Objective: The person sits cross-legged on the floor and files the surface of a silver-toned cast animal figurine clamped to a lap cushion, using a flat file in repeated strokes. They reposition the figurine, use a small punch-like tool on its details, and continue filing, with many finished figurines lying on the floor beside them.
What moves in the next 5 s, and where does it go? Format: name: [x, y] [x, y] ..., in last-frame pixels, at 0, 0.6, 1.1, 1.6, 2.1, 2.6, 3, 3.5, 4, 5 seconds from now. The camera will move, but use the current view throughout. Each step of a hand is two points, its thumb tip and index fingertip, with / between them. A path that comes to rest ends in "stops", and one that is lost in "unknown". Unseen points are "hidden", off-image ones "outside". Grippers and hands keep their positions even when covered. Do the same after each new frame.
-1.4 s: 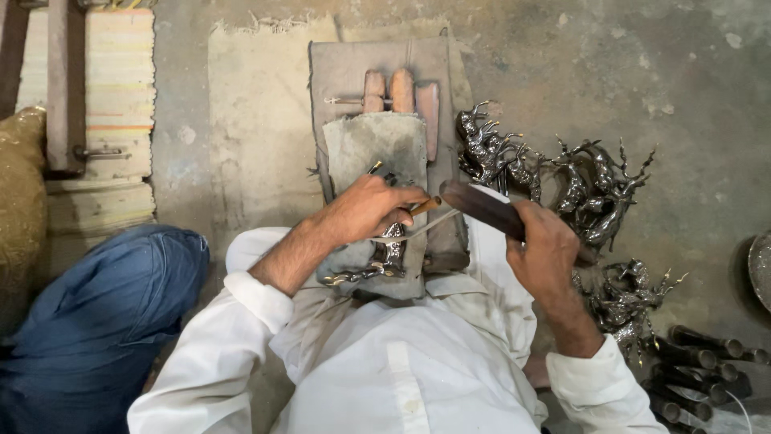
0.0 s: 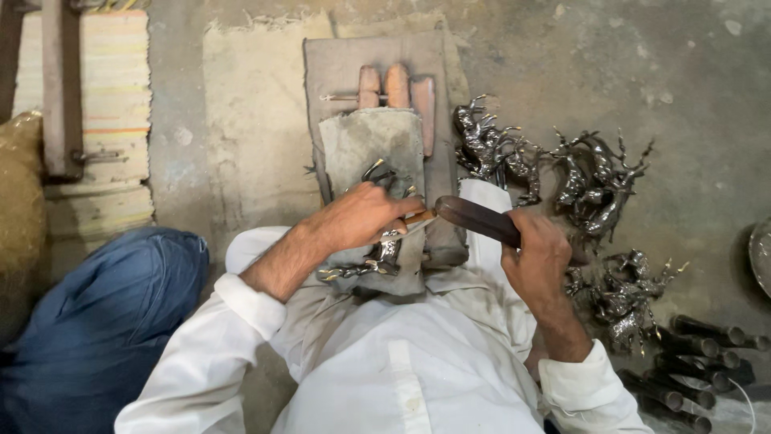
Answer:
silver deer figurine: [383, 235] [383, 235] [383, 235] [383, 235] [375, 207] [382, 182] [384, 183] [383, 188] [383, 188] [381, 180]
dark wooden striking stick: [506, 228] [508, 230] [499, 238] [429, 242] [419, 223] [429, 196] [428, 199] [451, 205] [523, 230] hidden
small orange-brown chisel: [418, 218] [414, 223] [411, 226] [339, 262] [357, 237] [373, 214] [368, 215] [335, 205] [319, 215] [328, 230]
left hand: [402, 229]/[419, 207] [400, 236]/[412, 217] [400, 240]/[409, 222] [347, 277]/[342, 257] [374, 262]/[362, 259] [395, 226]/[376, 206] [395, 234]/[375, 212] [337, 213]/[341, 197] [337, 216]/[333, 210] [325, 235]/[323, 223]
right hand: [508, 239]/[508, 217] [504, 236]/[513, 217] [498, 244]/[497, 225] [418, 263]/[429, 229] [413, 251]/[432, 226] [413, 228]/[433, 216] [411, 232]/[429, 217] [434, 233]/[441, 220] [507, 227]/[519, 235] [405, 229]/[411, 206]

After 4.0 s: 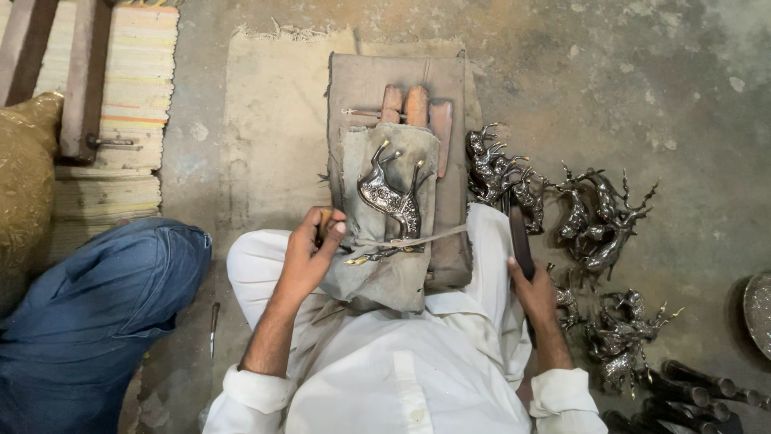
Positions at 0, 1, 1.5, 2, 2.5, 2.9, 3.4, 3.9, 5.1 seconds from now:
dark wooden striking stick: [523, 259] hidden hidden hidden hidden hidden [529, 286] [512, 184] [507, 183]
small orange-brown chisel: [324, 223] [331, 239] hidden hidden hidden hidden hidden hidden hidden
slim brown-handled chisel: [213, 328] [213, 328] [213, 328] [254, 272] [298, 212] [350, 184] [380, 195] [380, 195] hidden
left hand: [342, 226]/[338, 220] [328, 244]/[327, 231] [243, 330]/[226, 327] [220, 309]/[202, 302] [306, 215]/[293, 196] [371, 203]/[363, 182] [387, 204]/[386, 192] [387, 202]/[386, 192] [385, 218]/[397, 201]
right hand: [507, 255]/[518, 264] [408, 246]/[416, 224] [403, 253]/[413, 230] [399, 254]/[409, 230] [456, 238]/[465, 223] [502, 293]/[518, 280] [519, 273]/[515, 278] [505, 212]/[528, 184] [504, 182]/[483, 164]

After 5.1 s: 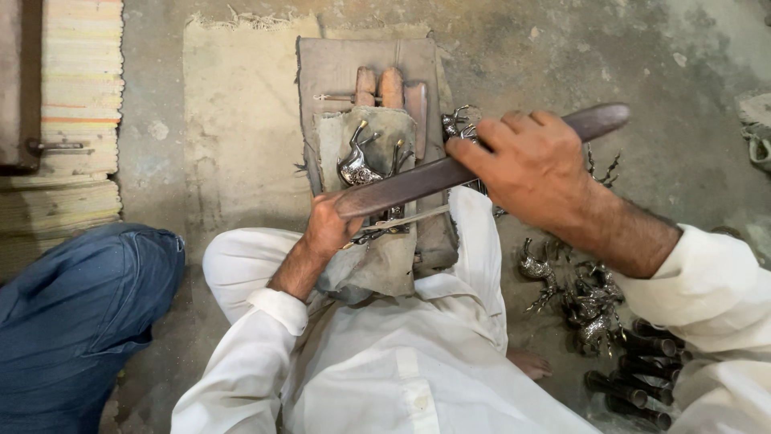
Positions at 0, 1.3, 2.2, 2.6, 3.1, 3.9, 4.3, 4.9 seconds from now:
dark wooden striking stick: [484, 160] [509, 151] [498, 126] [511, 126] [503, 122] [518, 133] [501, 125] [518, 141]
slim brown-handled chisel: hidden hidden [381, 181] [386, 187] [388, 188] [391, 189] [391, 187] [398, 186]
left hand: [365, 208]/[375, 188] [375, 202]/[381, 189] [376, 196]/[382, 179] [375, 199]/[388, 187] [375, 203]/[390, 186] [386, 204]/[392, 183] [388, 205]/[390, 188] [395, 211]/[393, 192]
right hand: [481, 160]/[460, 143] [497, 154]/[481, 135] [508, 150]/[488, 110] [509, 136]/[490, 110] [512, 143]/[491, 112] [516, 143]/[496, 116] [515, 151]/[498, 118] [521, 151]/[502, 124]

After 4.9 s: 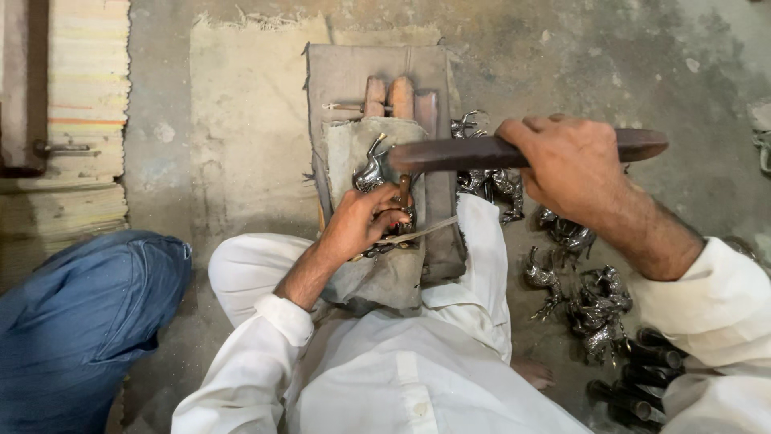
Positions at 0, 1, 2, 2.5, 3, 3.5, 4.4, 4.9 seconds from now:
dark wooden striking stick: [528, 151] [513, 173] [461, 219] [482, 169] [516, 170] [516, 163] [531, 164] [535, 168]
slim brown-handled chisel: [405, 193] [394, 189] [371, 179] [409, 189] [410, 190] [412, 189] [416, 190] [419, 192]
left hand: [401, 217]/[400, 198] [394, 208]/[398, 190] [385, 206]/[378, 184] [411, 207]/[402, 185] [411, 207]/[402, 188] [410, 210]/[403, 188] [415, 211]/[409, 186] [413, 211]/[412, 190]
right hand: [530, 162]/[512, 133] [512, 192]/[507, 163] [445, 235]/[441, 222] [471, 199]/[483, 179] [513, 184]/[504, 155] [515, 177]/[512, 148] [528, 176]/[517, 148] [527, 172]/[525, 150]

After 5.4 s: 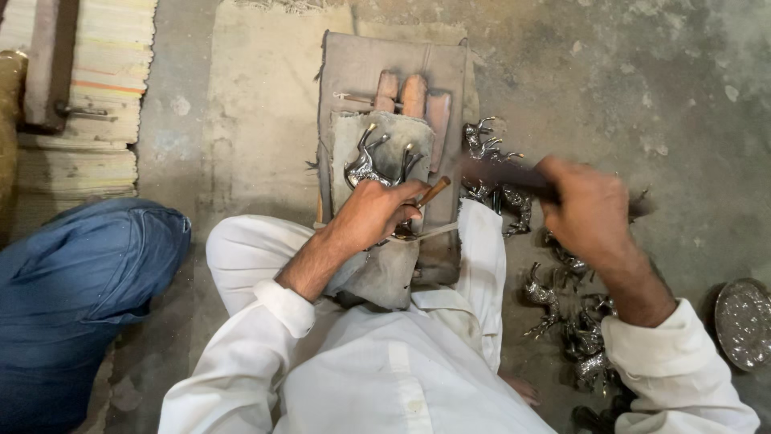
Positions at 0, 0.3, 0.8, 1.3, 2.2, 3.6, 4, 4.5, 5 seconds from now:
dark wooden striking stick: [552, 186] [550, 196] [517, 191] [540, 185] [545, 168] [544, 183] [543, 175] [533, 160] [516, 183]
slim brown-handled chisel: [430, 194] [423, 189] [428, 190] [430, 194] [428, 192] [422, 186] [418, 184] [421, 186] [406, 172]
left hand: [417, 214]/[425, 190] [414, 210]/[423, 185] [424, 211]/[420, 188] [421, 211]/[423, 187] [415, 211]/[420, 188] [413, 207]/[413, 185] [414, 202]/[411, 181] [408, 201]/[411, 185] [410, 192]/[406, 171]
right hand: [540, 192]/[549, 169] [546, 210]/[537, 179] [520, 207]/[527, 186] [532, 196]/[547, 180] [543, 196]/[547, 175] [536, 186]/[537, 162] [540, 183]/[535, 157] [536, 180]/[542, 157] [519, 204]/[523, 173]

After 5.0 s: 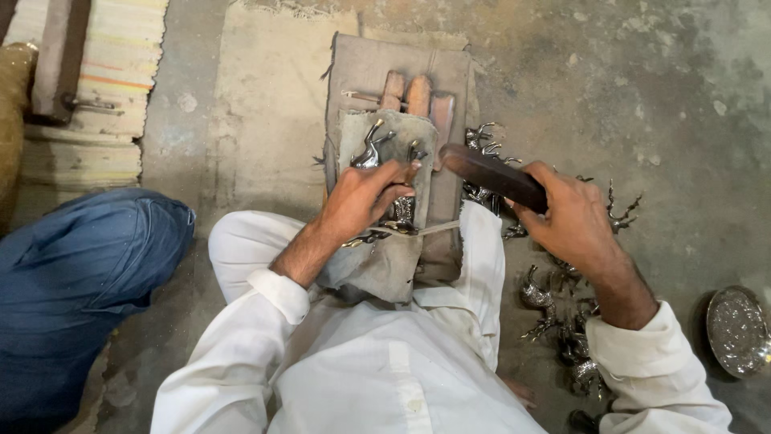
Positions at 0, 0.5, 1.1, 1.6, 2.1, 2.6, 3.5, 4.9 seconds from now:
dark wooden striking stick: [516, 186] [534, 183] [535, 182] [534, 180] [538, 182] [534, 179] [532, 185] [418, 209]
slim brown-handled chisel: [408, 172] [413, 182] [417, 185] [415, 185] [406, 182] [402, 182] [403, 182] [335, 155]
left hand: [412, 192]/[409, 172] [408, 197]/[410, 178] [397, 197]/[411, 180] [388, 195]/[406, 179] [402, 194]/[402, 177] [396, 192]/[400, 174] [394, 193]/[404, 179] [358, 171]/[341, 164]
right hand: [518, 207]/[522, 177] [533, 197]/[525, 163] [535, 192]/[532, 161] [529, 192]/[521, 158] [525, 190]/[516, 159] [528, 188]/[518, 160] [532, 189]/[527, 162] [399, 241]/[413, 223]

